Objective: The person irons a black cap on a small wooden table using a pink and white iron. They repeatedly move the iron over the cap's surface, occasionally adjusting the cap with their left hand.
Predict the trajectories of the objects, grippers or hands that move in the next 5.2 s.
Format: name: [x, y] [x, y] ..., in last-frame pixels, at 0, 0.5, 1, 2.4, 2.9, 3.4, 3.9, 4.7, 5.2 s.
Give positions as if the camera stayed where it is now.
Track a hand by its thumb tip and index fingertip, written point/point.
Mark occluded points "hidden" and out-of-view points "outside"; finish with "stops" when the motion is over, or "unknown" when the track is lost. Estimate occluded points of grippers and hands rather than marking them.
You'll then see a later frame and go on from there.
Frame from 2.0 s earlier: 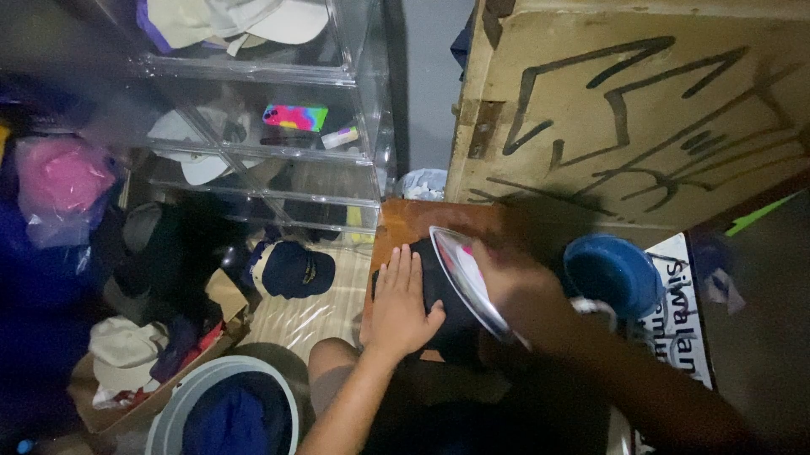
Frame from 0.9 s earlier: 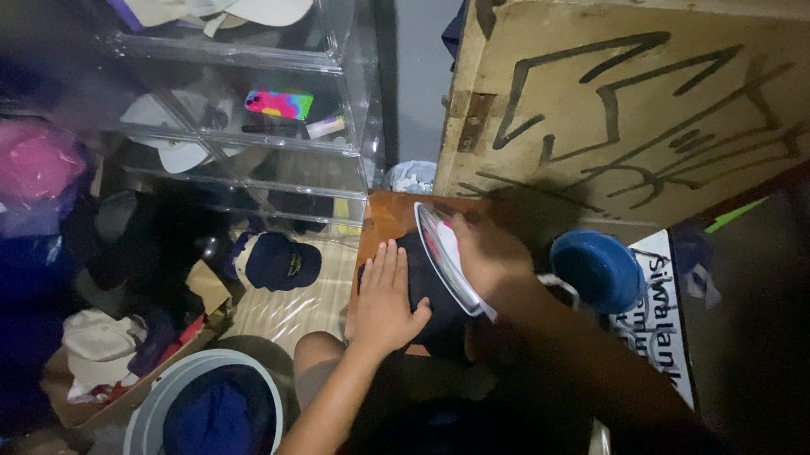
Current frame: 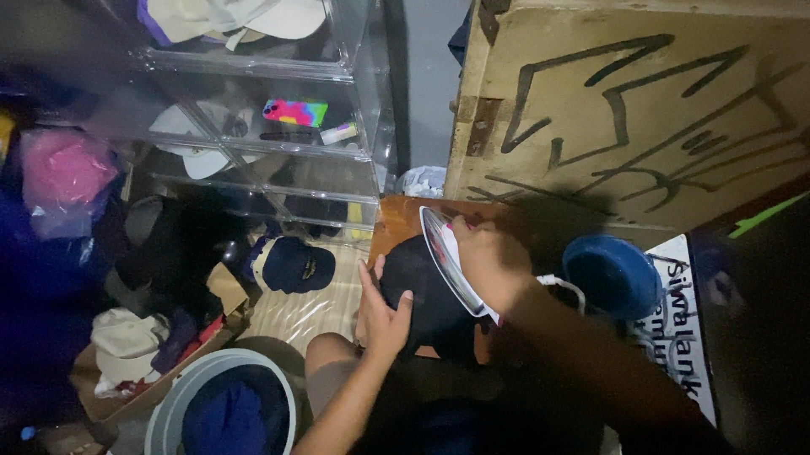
pink and white iron: [458, 263] [474, 279] [482, 292] [457, 281] [454, 280] [454, 283] [448, 271] [433, 254] [429, 254]
black cap: [428, 296] [430, 293] [429, 289] [419, 304] [422, 298] [423, 311] [426, 312] stops
left hand: [408, 294]/[360, 263] [411, 291]/[353, 263] [409, 289]/[354, 259] [392, 285]/[357, 249] [395, 278]/[367, 245] [390, 292]/[370, 259] [392, 292]/[373, 260] [390, 297]/[366, 263] [390, 295]/[365, 265]
right hand: [466, 239]/[465, 233] [479, 263]/[477, 252] [492, 285]/[486, 268] [456, 247]/[470, 242] [453, 239]/[468, 247] [450, 250]/[465, 249] [440, 238]/[457, 239] [399, 231]/[414, 220] [392, 230]/[412, 216]

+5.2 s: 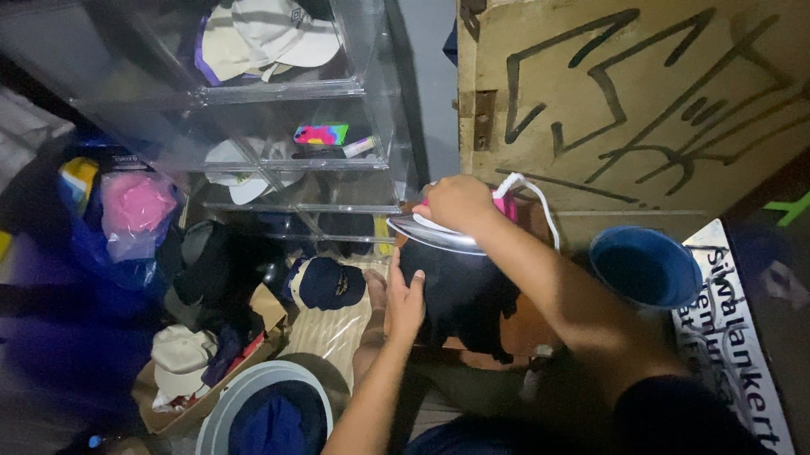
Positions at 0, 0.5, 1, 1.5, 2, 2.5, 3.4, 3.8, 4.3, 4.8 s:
pink and white iron: [451, 227] [452, 226] [453, 226] [448, 224] [458, 227] [509, 285] [488, 250] [485, 249] [521, 298] [486, 261]
left hand: [419, 272]/[396, 249] [417, 274]/[395, 249] [417, 273]/[396, 249] [417, 275]/[398, 252] [419, 273]/[400, 248] [422, 277]/[405, 249] [423, 274]/[411, 247] stops
right hand: [416, 206]/[434, 197] [419, 201]/[432, 193] [418, 204]/[431, 196] [415, 205]/[433, 198] [435, 194]/[450, 195] [501, 255]/[516, 257] [471, 205]/[485, 220] [468, 207]/[481, 216] [507, 259]/[519, 265] [476, 223]/[485, 226]

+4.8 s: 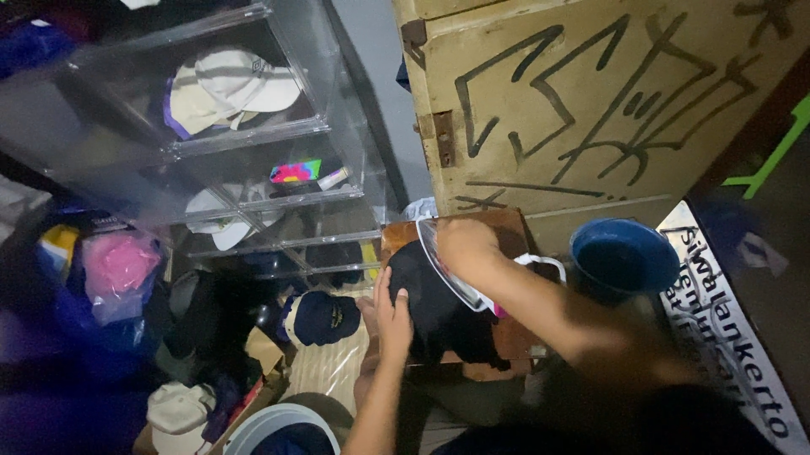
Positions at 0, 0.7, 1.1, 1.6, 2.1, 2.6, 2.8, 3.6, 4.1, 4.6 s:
pink and white iron: [458, 268] [462, 267] [480, 268] [472, 291] [479, 282] [491, 267] [466, 300] [471, 286] [451, 303] [524, 284]
black cap: [438, 303] [440, 300] [440, 300] [434, 286] [438, 284] [441, 290] [438, 283] [438, 286] [435, 281] [443, 291]
left hand: [402, 292]/[389, 267] [402, 290]/[391, 266] [402, 291]/[390, 268] [381, 304]/[375, 273] [401, 310]/[389, 277] [453, 342]/[390, 287] [451, 338]/[389, 290] [451, 340]/[389, 288] [447, 339]/[387, 289] [397, 314]/[372, 278]
right hand: [443, 233]/[452, 235] [451, 231]/[458, 240] [457, 237]/[472, 243] [445, 298]/[454, 284] [455, 295]/[465, 280] [469, 279]/[478, 261] [442, 318]/[448, 299] [452, 300]/[461, 285] [423, 323]/[434, 307] [532, 270]/[530, 251]

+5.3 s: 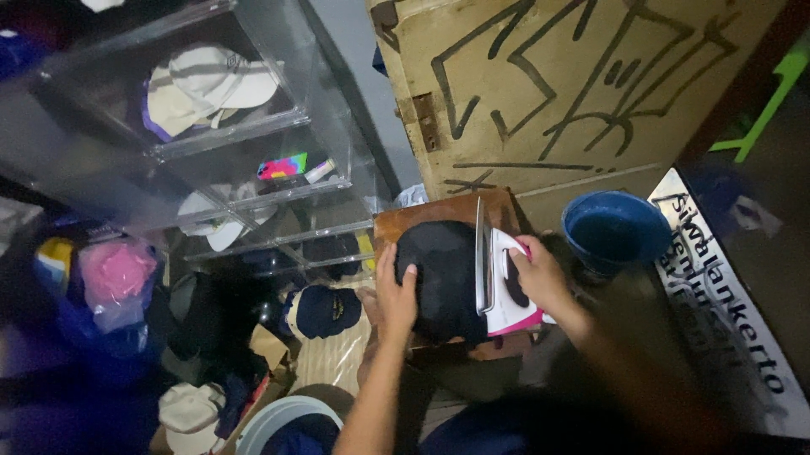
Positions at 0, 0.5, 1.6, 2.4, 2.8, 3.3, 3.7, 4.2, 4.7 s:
pink and white iron: [506, 278] [511, 283] [509, 290] [502, 281] [503, 280] [500, 288] [497, 325] [495, 335] [487, 324]
left hand: [410, 267]/[395, 243] [405, 279]/[386, 249] [410, 286]/[391, 250] [412, 281]/[401, 251] stops
right hand: [516, 250]/[518, 242] [518, 254]/[516, 247] [517, 260]/[515, 253] [517, 259]/[518, 250] [516, 253]/[515, 247] [517, 264]/[517, 257] [513, 301]/[513, 291] [510, 312]/[509, 301] [506, 304]/[511, 293]

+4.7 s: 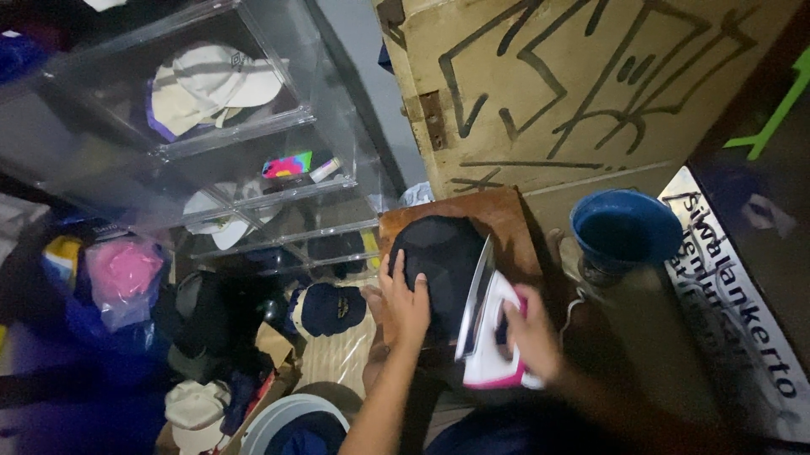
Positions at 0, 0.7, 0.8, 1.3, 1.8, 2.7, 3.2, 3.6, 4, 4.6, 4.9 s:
pink and white iron: [491, 324] [509, 326] [508, 297] [542, 336] [555, 319] [526, 307] [526, 293] [554, 333] [531, 296] [524, 281] [559, 346]
black cap: [438, 273] [439, 274] [437, 273] [451, 293] [457, 308] [452, 309] [455, 312] stops
left hand: [420, 277]/[401, 250] [421, 276]/[402, 252] [421, 275]/[402, 248] [408, 277]/[408, 243] [411, 279]/[405, 256] [437, 299]/[409, 260] [436, 301]/[413, 262] [438, 302]/[416, 262] [439, 303]/[415, 265] [439, 305]/[418, 267] [439, 311]/[420, 269]
right hand: [510, 303]/[515, 292] [521, 297]/[514, 290] [520, 271]/[516, 262] [543, 298]/[534, 291] [558, 275]/[546, 271] [528, 268]/[521, 269] [520, 253]/[513, 258] [549, 291]/[542, 290] [526, 259]/[523, 260] [517, 242]/[513, 247] [555, 301]/[544, 298]

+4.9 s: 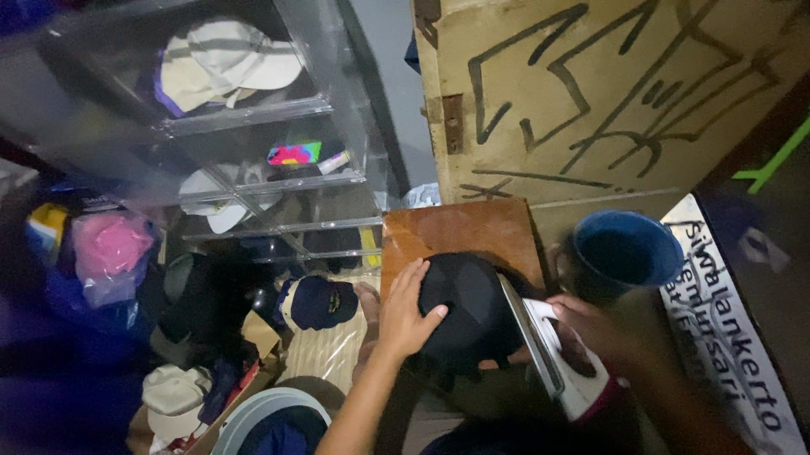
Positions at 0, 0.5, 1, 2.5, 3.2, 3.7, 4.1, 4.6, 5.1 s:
pink and white iron: [557, 354] [534, 311] [559, 346] [571, 308] [559, 285] [512, 209] [497, 219] stops
black cap: [464, 311] [466, 316] [458, 312] [469, 318] [457, 297] [457, 297] [457, 297] [457, 297] [449, 299]
left hand: [445, 308]/[428, 264] [445, 308]/[430, 265] [423, 267]/[414, 248] [404, 310]/[390, 289] [413, 326]/[388, 300] [476, 385]/[479, 356] [478, 404]/[475, 400] [474, 411]/[474, 393] [400, 312]/[403, 314]
right hand: [557, 309]/[545, 304] [531, 272]/[524, 273] [557, 299]/[544, 298] [582, 270]/[572, 272] [559, 279]/[573, 257] [516, 218]/[530, 212] [500, 230]/[512, 226] [508, 269]/[512, 259] [509, 285]/[507, 285]

